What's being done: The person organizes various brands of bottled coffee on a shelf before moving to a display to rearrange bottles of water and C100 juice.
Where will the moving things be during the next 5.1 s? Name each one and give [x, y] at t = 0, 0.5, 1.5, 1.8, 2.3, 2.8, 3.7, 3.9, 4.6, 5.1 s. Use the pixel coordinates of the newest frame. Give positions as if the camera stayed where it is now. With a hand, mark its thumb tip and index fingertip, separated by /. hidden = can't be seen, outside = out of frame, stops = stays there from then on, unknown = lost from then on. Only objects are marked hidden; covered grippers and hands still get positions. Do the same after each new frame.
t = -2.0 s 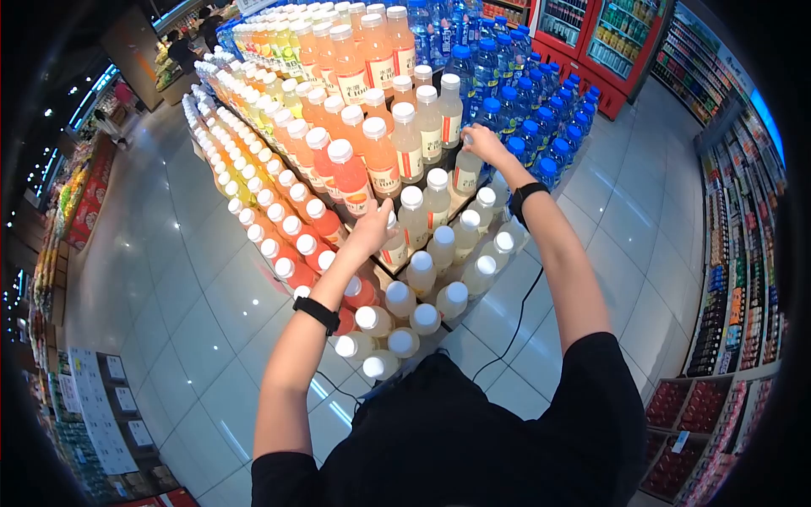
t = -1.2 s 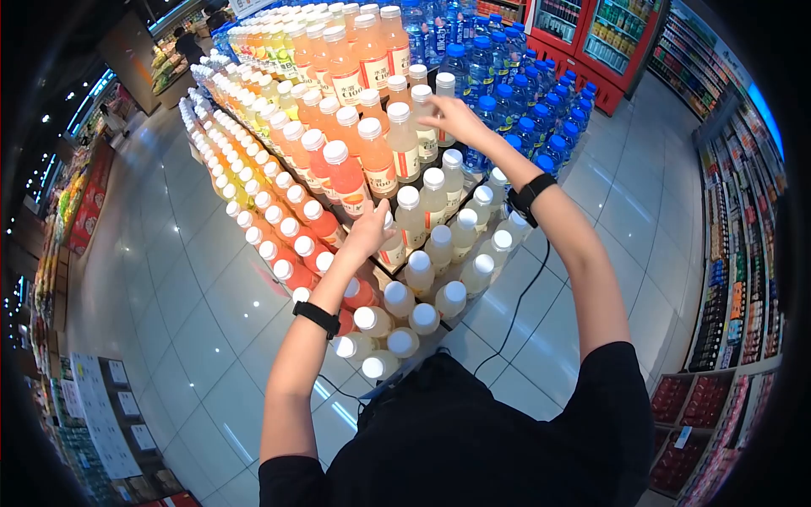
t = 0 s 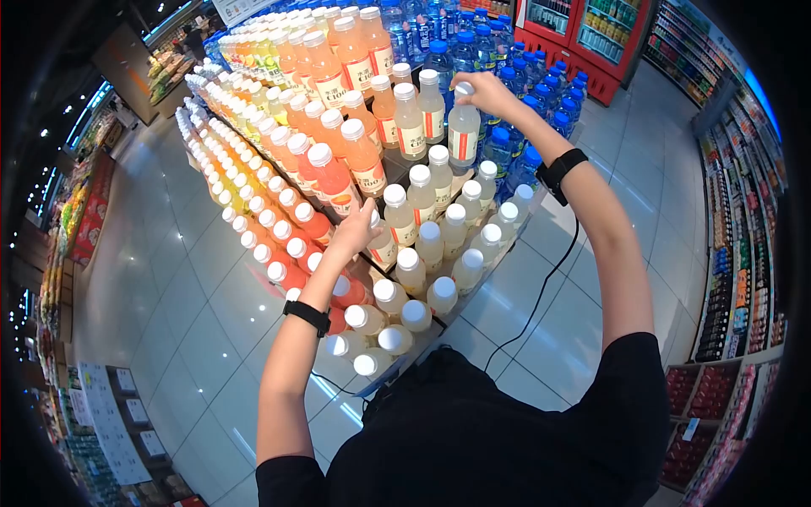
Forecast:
cloudy white C100 juice bottle: [464, 128] [455, 159] stops
left hand: [380, 231]/[371, 209] [380, 231]/[370, 210] [382, 238]/[372, 202] [354, 244]/[342, 214] [329, 245]/[323, 232] [303, 255]/[301, 247] [315, 255]/[314, 250] [317, 255]/[313, 249] [312, 263]/[310, 258] [271, 271]/[273, 269]
right hand: [458, 103]/[454, 86] [450, 146]/[445, 130] [398, 104]/[400, 95] [388, 110]/[391, 103] [379, 92]/[382, 87] [370, 91]/[372, 86] [348, 149]/[343, 127] [345, 150]/[350, 126] [345, 150]/[357, 127] [343, 142]/[350, 120]

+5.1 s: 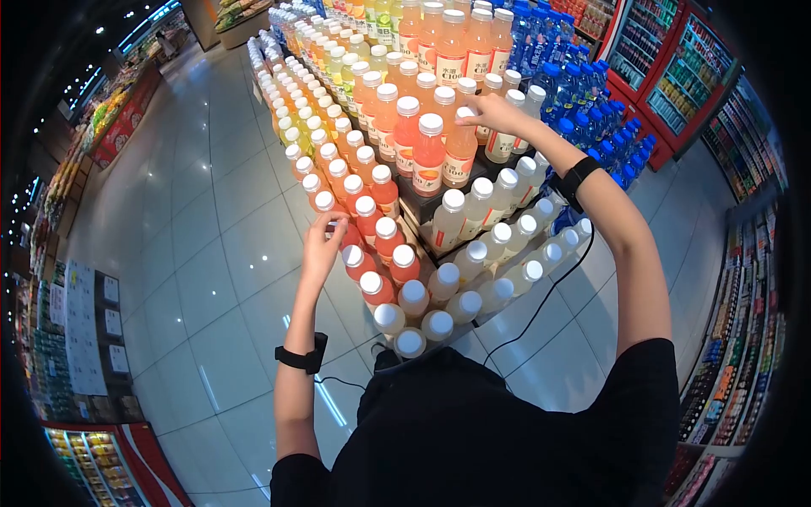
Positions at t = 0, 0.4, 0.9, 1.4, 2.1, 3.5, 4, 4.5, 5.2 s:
peach-orange C100 juice bottle: hidden hidden hidden hidden hidden [481, 11] outside outside [502, 120]
left hand: [345, 221]/[345, 220] [329, 229]/[332, 229] [306, 262]/[308, 261] [297, 281]/[300, 283] [290, 284]/[293, 287] [282, 305]/[285, 307] [280, 310]/[284, 311] [297, 275]/[302, 276] [338, 266]/[343, 262]
right hand: [457, 122]/[464, 105] [476, 54]/[484, 50] [442, 6]/[457, 4] outside [468, 2]/outside [473, 11]/outside outside outside [510, 93]/[500, 77]

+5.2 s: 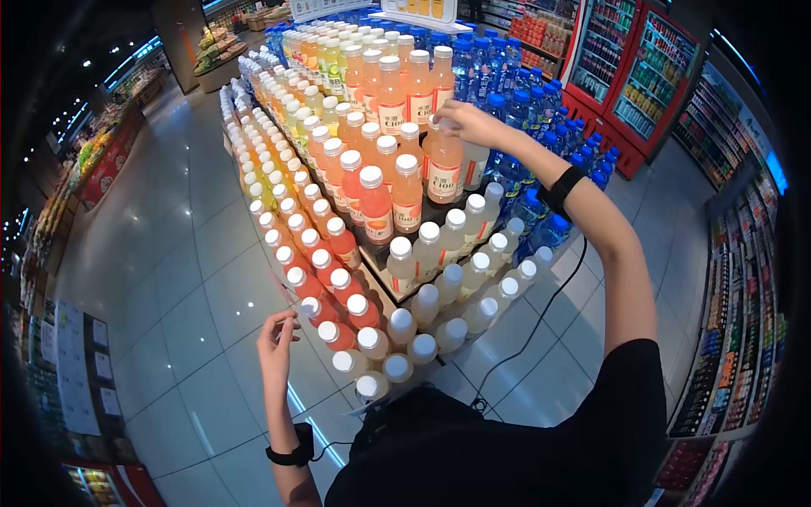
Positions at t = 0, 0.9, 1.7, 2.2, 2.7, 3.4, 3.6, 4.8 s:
peach-orange C100 juice bottle: [442, 162] [431, 180] stops
left hand: [289, 319]/[294, 315] [285, 326]/[290, 323] [287, 332]/[292, 329] [283, 354]/[287, 353] [305, 339]/[310, 339] [245, 423]/[249, 420] [253, 433]/[257, 429] [382, 390]/[381, 377]
right hand: [446, 134]/[435, 119] [409, 145]/[415, 130] [410, 179]/[396, 155] [544, 219]/[529, 181] [664, 454]/[684, 458] [309, 490]/[285, 482] [313, 416]/[306, 399] [383, 372]/[381, 362]

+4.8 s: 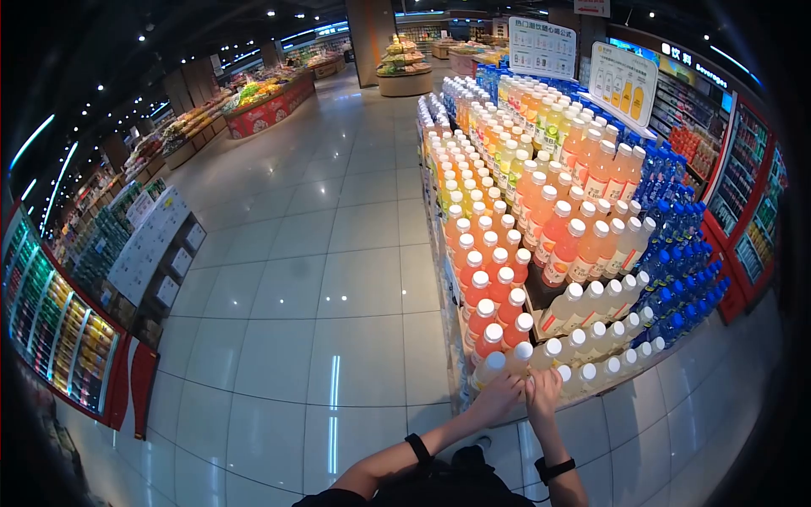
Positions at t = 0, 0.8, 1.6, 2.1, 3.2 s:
left hand: [515, 397]/[521, 386] [537, 394]/[536, 371] [544, 391]/[540, 371] [541, 394]/[540, 372] [594, 408]/[596, 387]
right hand: [528, 381]/[531, 371] [554, 380]/[558, 367] [554, 379]/[557, 368] [559, 386]/[564, 370] [585, 477]/[587, 470]

